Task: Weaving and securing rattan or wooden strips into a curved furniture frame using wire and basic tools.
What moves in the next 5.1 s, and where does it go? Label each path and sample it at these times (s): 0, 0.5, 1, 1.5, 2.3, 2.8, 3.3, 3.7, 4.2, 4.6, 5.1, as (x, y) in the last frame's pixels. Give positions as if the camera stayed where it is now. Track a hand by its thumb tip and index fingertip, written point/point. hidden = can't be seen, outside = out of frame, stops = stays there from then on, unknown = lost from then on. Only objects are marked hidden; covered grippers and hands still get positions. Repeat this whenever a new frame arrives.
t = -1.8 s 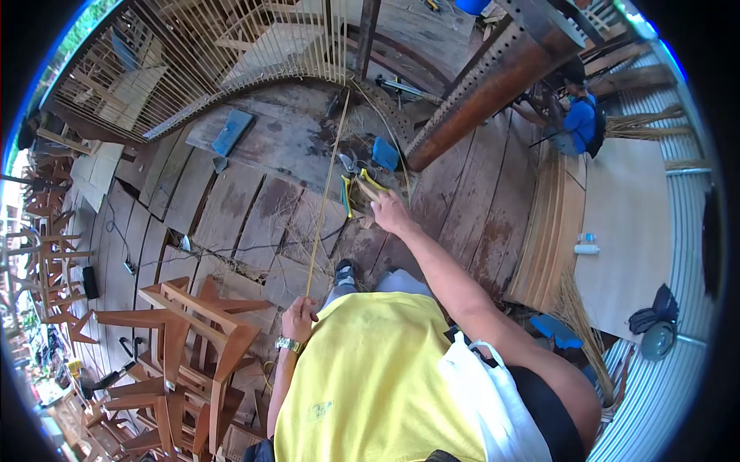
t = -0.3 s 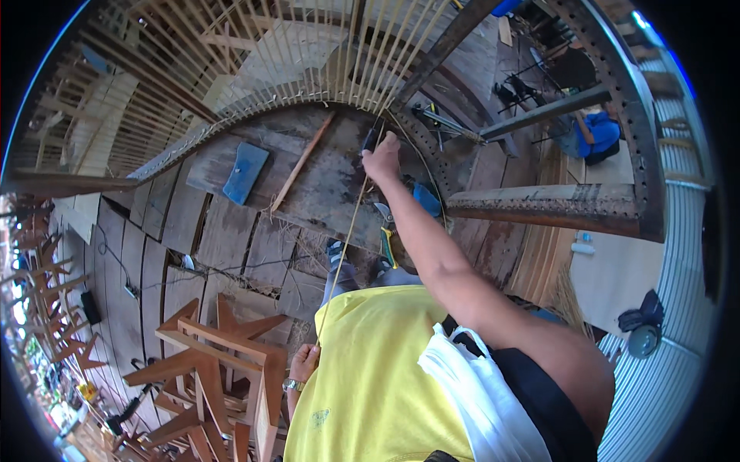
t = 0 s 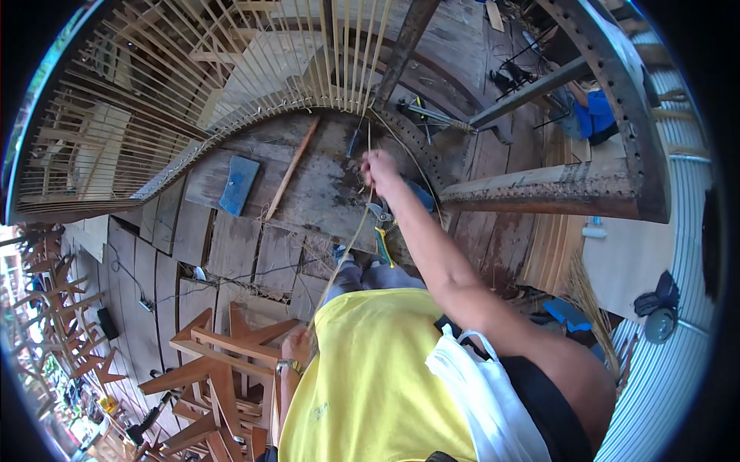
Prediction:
long thin rattan strip: (361, 224) (399, 197) (344, 173) (335, 184) (347, 182) (343, 183) (349, 176) (355, 168) (353, 164) (348, 167) (348, 167)
flat wooden stick: (293, 169) (293, 169) (293, 169) (316, 182) (336, 182) (332, 176) (333, 174) (339, 166) (334, 159) (335, 153) (323, 138)
left hand: (287, 335)/(286, 336) (340, 159)/(352, 172) (297, 187)/(287, 190) (297, 203)/(285, 201) (308, 201)/(300, 200) (307, 196)/(299, 195) (306, 199)/(298, 196) (309, 194)/(301, 192) (299, 186)/(293, 185) (293, 171)/(290, 168) (297, 150)/(296, 150)
right hand: (347, 157)/(343, 161) (365, 229)/(364, 234) (549, 44)/(588, 11) outside outside outside unknown

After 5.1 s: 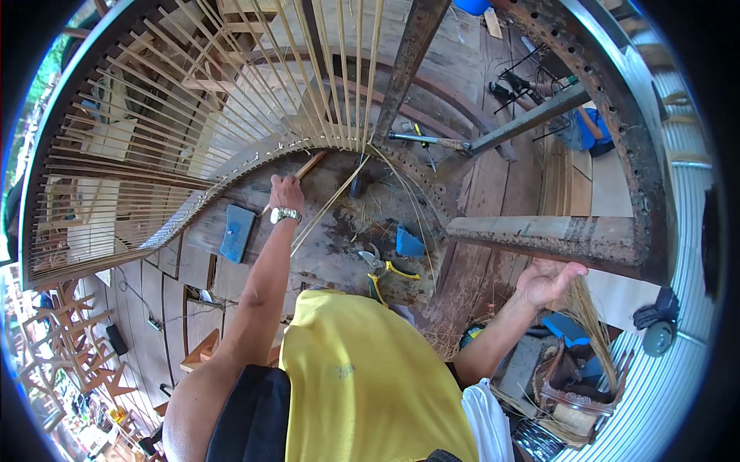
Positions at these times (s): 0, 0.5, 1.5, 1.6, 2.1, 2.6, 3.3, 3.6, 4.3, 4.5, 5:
long thin rattan strip: (326, 208) (326, 208) (345, 203) (346, 203) (345, 236) (347, 241) (358, 216) (378, 222) (385, 203) stops
dark-handled awl: (356, 184) (356, 184) (356, 184) (356, 184) (356, 184) (356, 184) (352, 179) (366, 201) (364, 172) stops
left hand: (275, 184)/(273, 183) (281, 173)/(277, 170) (322, 207)/(321, 210) (323, 208)/(323, 211) (321, 239)/(326, 247) (317, 275)/(323, 281) (339, 182)/(326, 178) (343, 209)/(333, 205) (349, 182)/(339, 175) stops
right hand: (567, 277)/(564, 239) (567, 279)/(565, 241) (528, 287)/(523, 254) (528, 288)/(524, 256) (453, 272)/(452, 273) (349, 187)/(345, 195) (336, 196)/(335, 202) (361, 197)/(356, 204) (371, 183)/(367, 191) (375, 183)/(371, 191) (370, 192)/(368, 201)

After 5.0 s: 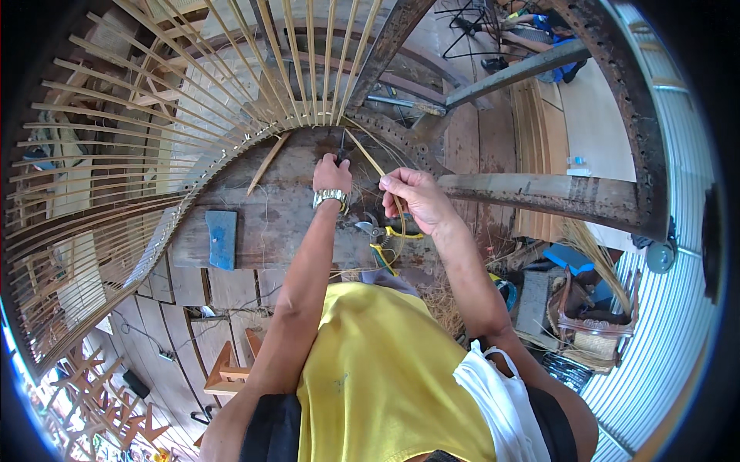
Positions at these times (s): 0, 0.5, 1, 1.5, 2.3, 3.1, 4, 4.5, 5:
long thin rattan strip: (393, 194) (394, 195) (378, 196) (364, 198) (321, 171) (336, 176) (329, 191) (332, 188) (337, 182)
metal-shafted hammer: (404, 103) (404, 103) (404, 103) (404, 103) (404, 103) (405, 96) (367, 215) (370, 212) (384, 178)
left hand: (325, 165)/(313, 162) (324, 161)/(313, 159) (324, 157)/(313, 154) (324, 152)/(313, 151) (302, 171)/(303, 175) (310, 168)/(311, 160) (312, 177)/(315, 183) (314, 180)/(317, 188) (319, 178)/(321, 185)

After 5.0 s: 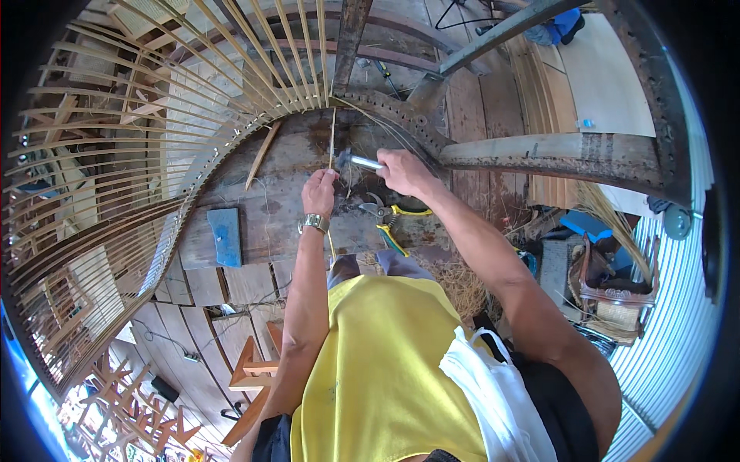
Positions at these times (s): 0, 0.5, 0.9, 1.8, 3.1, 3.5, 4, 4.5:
long thin rattan strip: (330, 176) (325, 177) (323, 178) (356, 244) (401, 242) (428, 281) (427, 265) (453, 318)
metal-shafted hammer: (377, 165) (363, 179) (368, 197) (353, 196) stops
yellow-handled pruning shears: (385, 216) (385, 216) (385, 216) (385, 216) (385, 216) (391, 220) (296, 199) (262, 203)
left hand: (309, 174)/(314, 180) (305, 173)/(310, 180) (300, 175)/(306, 182) (315, 303)/(317, 301) (288, 288)/(289, 270) (373, 261)/(379, 251) (295, 249)/(295, 238) (402, 247)/(417, 229)
right hand: (360, 176)/(363, 170) (348, 189)/(349, 182) (350, 203)/(351, 194) (336, 230)/(333, 233) (408, 282)/(402, 292) (450, 354)/(444, 357) (452, 384)/(449, 387) (482, 426)/(479, 428)

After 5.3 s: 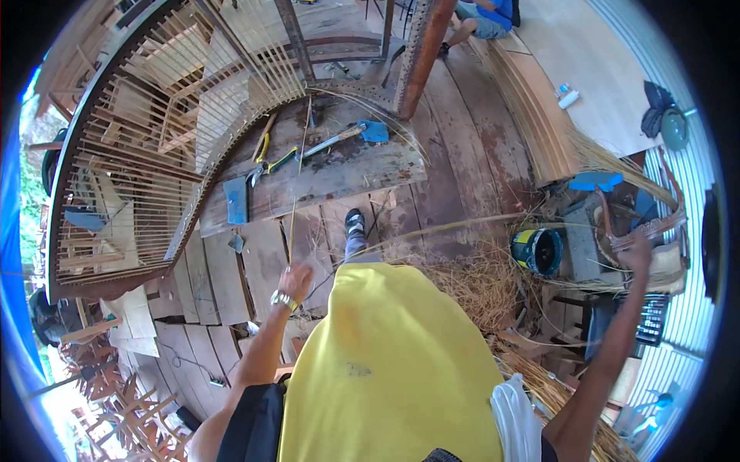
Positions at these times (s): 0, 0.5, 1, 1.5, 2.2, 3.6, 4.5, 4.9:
long thin rattan strip: (294, 214) (278, 218) (303, 185) (314, 172) (316, 178) (314, 184) (375, 201) (397, 230)
left hand: (292, 285)/(291, 282) (255, 295)/(257, 292) (283, 124)/(278, 128) (282, 110)/(289, 110) (280, 108)/(289, 108) (274, 143)/(277, 146) (320, 235)/(320, 220) (290, 291)/(299, 282)
right hand: (642, 247)/(649, 246) (470, 218)/(482, 214) (407, 269)/(417, 265) (379, 249)/(389, 247) (287, 129)/(292, 132) (287, 144)/(286, 146) (405, 287)/(404, 295) (447, 365)/(446, 369)

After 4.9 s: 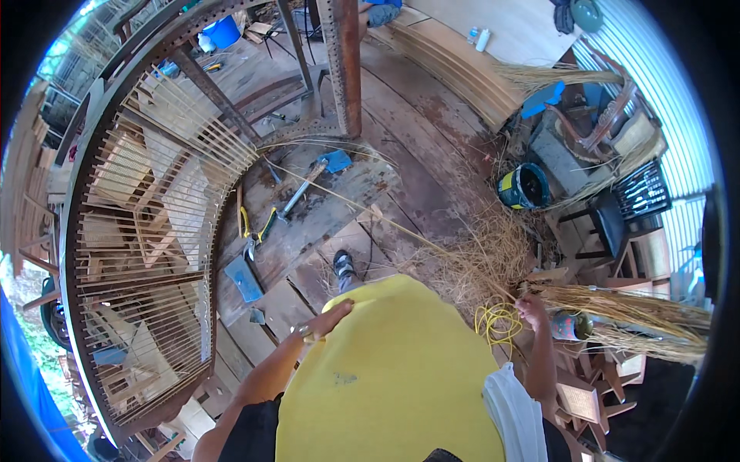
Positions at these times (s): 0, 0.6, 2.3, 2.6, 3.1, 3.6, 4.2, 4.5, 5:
long thin rattan strip: (387, 221) (355, 226) (293, 237) stops
left hand: (328, 318)/(331, 307) (313, 330)/(314, 328) (224, 337)/(206, 348) (227, 351)/(237, 332) (346, 313)/(363, 300) (360, 302)/(374, 298) (314, 279)/(326, 283) (331, 295)/(333, 293) (347, 305)/(345, 307)
right hand: (491, 308)/(492, 313) (481, 328)/(480, 330) (438, 307)/(443, 306) (432, 291)/(434, 283) (539, 435)/(515, 435) (506, 397)/(485, 397) (405, 364)/(398, 374) (427, 391)/(412, 389) (447, 398)/(394, 409)

